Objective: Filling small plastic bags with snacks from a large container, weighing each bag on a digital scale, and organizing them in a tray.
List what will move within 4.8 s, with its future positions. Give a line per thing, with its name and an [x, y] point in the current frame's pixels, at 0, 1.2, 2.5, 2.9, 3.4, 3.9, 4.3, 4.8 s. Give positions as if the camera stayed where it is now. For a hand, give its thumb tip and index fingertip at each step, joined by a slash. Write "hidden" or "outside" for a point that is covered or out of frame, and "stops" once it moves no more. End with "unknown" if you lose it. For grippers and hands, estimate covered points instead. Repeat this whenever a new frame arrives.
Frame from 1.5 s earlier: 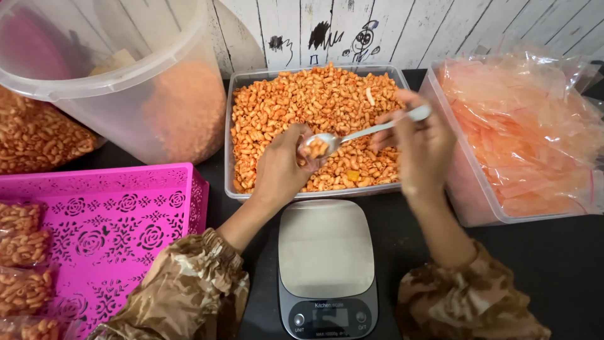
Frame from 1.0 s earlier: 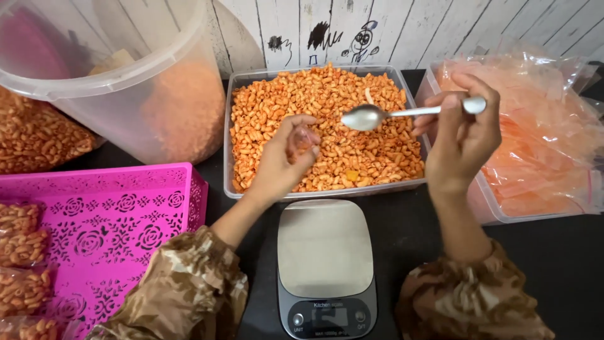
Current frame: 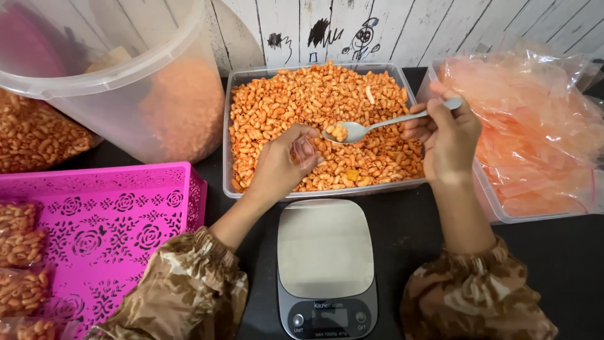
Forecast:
metal spoon: [387, 124] [378, 132] stops
small clear zip bag: [304, 154] [301, 155] [340, 229] [340, 285] [334, 270] [335, 281] [335, 281] [334, 272]
left hand: [319, 162]/[318, 137] [318, 140]/[311, 110] [345, 199]/[344, 185] [320, 262]/[330, 253] [312, 252]/[320, 245] [309, 264]/[316, 240] [320, 270]/[326, 255] [310, 249]/[316, 230]
right hand: [435, 103]/[434, 87] [395, 106]/[412, 84] [354, 189]/[357, 178] [363, 246]/[352, 249] [353, 242]/[339, 239] [371, 242]/[354, 228] [366, 248]/[351, 240] [341, 236]/[340, 210]

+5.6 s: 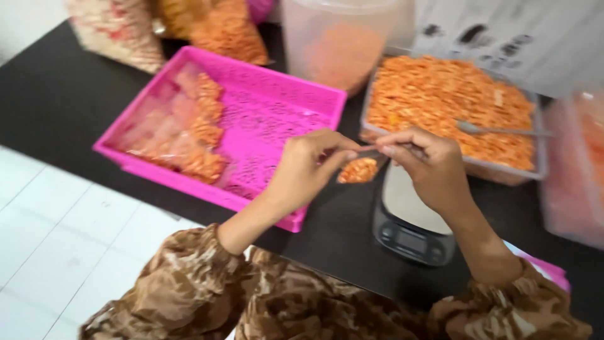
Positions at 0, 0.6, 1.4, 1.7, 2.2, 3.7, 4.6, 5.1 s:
small clear zip bag: [360, 165] [226, 132] [221, 131] stops
left hand: [357, 153]/[362, 149] [202, 132]/[204, 114] [408, 110]/[389, 113] [593, 150]/[588, 142] [594, 210]/outside outside outside outside
right hand: [382, 146]/[380, 137] [224, 113]/[212, 98] [413, 128]/[407, 113] outside outside outside outside outside

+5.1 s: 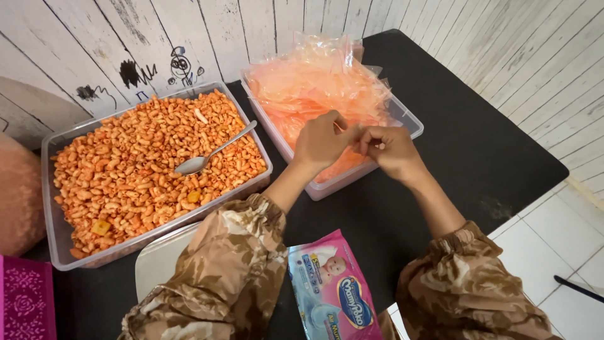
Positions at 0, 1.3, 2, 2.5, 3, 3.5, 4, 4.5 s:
small clear zip bag: [353, 142] [330, 111] [224, 103] [155, 194] [139, 189] [131, 200] [125, 200] [127, 204]
left hand: [359, 127]/[345, 130] [318, 120]/[326, 109] [208, 92]/[209, 78] [129, 179]/[132, 165] [126, 187]/[109, 166] [140, 193]/[115, 173] [160, 212]/[137, 167] [165, 210]/[137, 181]
right hand: [359, 148]/[361, 153] [347, 101]/[342, 84] [342, 135]/[349, 112] [155, 169]/[147, 162] [148, 180]/[144, 166] [136, 188]/[123, 181] [119, 200]/[125, 204] [124, 203]/[114, 202]

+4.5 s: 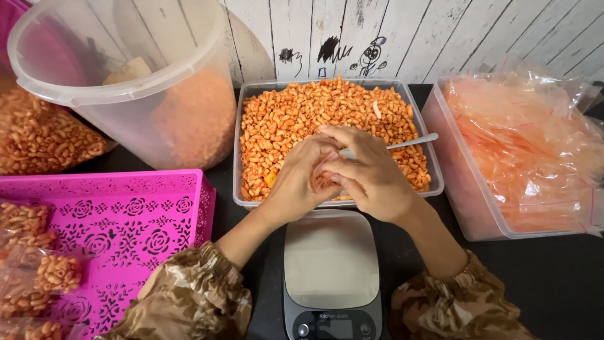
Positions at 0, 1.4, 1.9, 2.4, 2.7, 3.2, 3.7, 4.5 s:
metal spoon: [392, 146] [392, 146] [384, 148] [398, 135] [369, 149] [379, 134] [343, 152] [328, 172]
small clear zip bag: [324, 175] [319, 169] [311, 158] [300, 152] [299, 155] [301, 155] [310, 160] [315, 167]
left hand: [344, 192]/[339, 157] [341, 182]/[332, 158] [332, 168]/[322, 145] [319, 163]/[304, 140] [318, 167]/[303, 143] [321, 166]/[304, 140] [326, 177]/[311, 147] [330, 178]/[327, 153]
right hand: [329, 174]/[321, 170] [342, 161]/[322, 162] [419, 154]/[409, 142] [438, 104]/[422, 105] [390, 132]/[381, 125] [423, 118]/[417, 107] [361, 139]/[366, 114] [328, 177]/[325, 155]

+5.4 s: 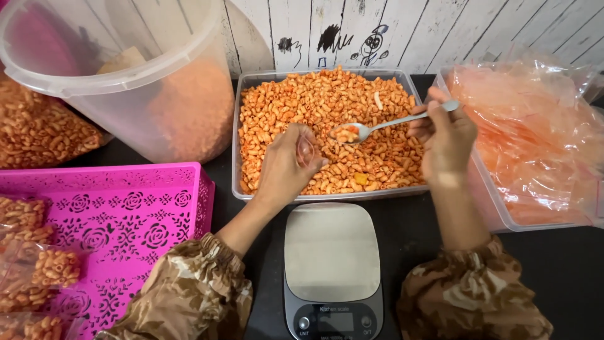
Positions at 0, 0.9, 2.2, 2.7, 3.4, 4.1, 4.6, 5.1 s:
metal spoon: [392, 123] [406, 115] [338, 155] [401, 130] [381, 140] stops
small clear zip bag: [306, 151] [295, 161] [311, 160] [307, 152] [324, 172] [351, 281] [341, 281] [342, 280]
left hand: [327, 165]/[312, 143] [306, 134]/[310, 115] [325, 168]/[322, 128] [318, 141]/[311, 138] [338, 151]/[328, 130] [338, 254]/[344, 245] [319, 253]/[328, 250] [311, 260]/[324, 234]
right hand: [435, 105]/[434, 92] [445, 96]/[444, 79] [353, 153]/[356, 125] [437, 113]/[452, 85] [332, 153]/[328, 143] [364, 243]/[363, 250] [356, 251]/[351, 255] [371, 244]/[359, 234]

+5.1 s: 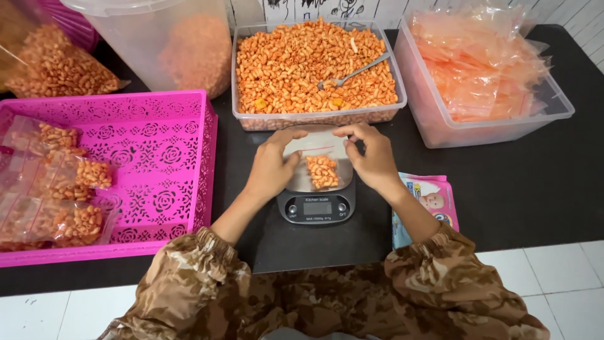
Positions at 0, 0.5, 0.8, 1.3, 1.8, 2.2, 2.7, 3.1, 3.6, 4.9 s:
small clear zip bag: [322, 168] [322, 168] [322, 168] [321, 169] [320, 130] [309, 94] [303, 102] [304, 129] [316, 164] [317, 163]
left hand: [298, 153]/[307, 132] [303, 154]/[311, 144] [300, 152]/[306, 142] [299, 149]/[299, 140] [331, 154]/[335, 110] [324, 116]/[321, 98] [314, 105]/[306, 84] [304, 116]/[302, 107] [299, 147]/[305, 144] [300, 145]/[304, 135]
right hand: [345, 142]/[334, 133] [343, 145]/[332, 139] [343, 143]/[333, 138] [329, 149]/[324, 139] [336, 125]/[339, 120] [315, 104]/[314, 66] [312, 112]/[309, 84] [316, 114]/[311, 104] [325, 145]/[320, 141] [330, 136]/[328, 128]

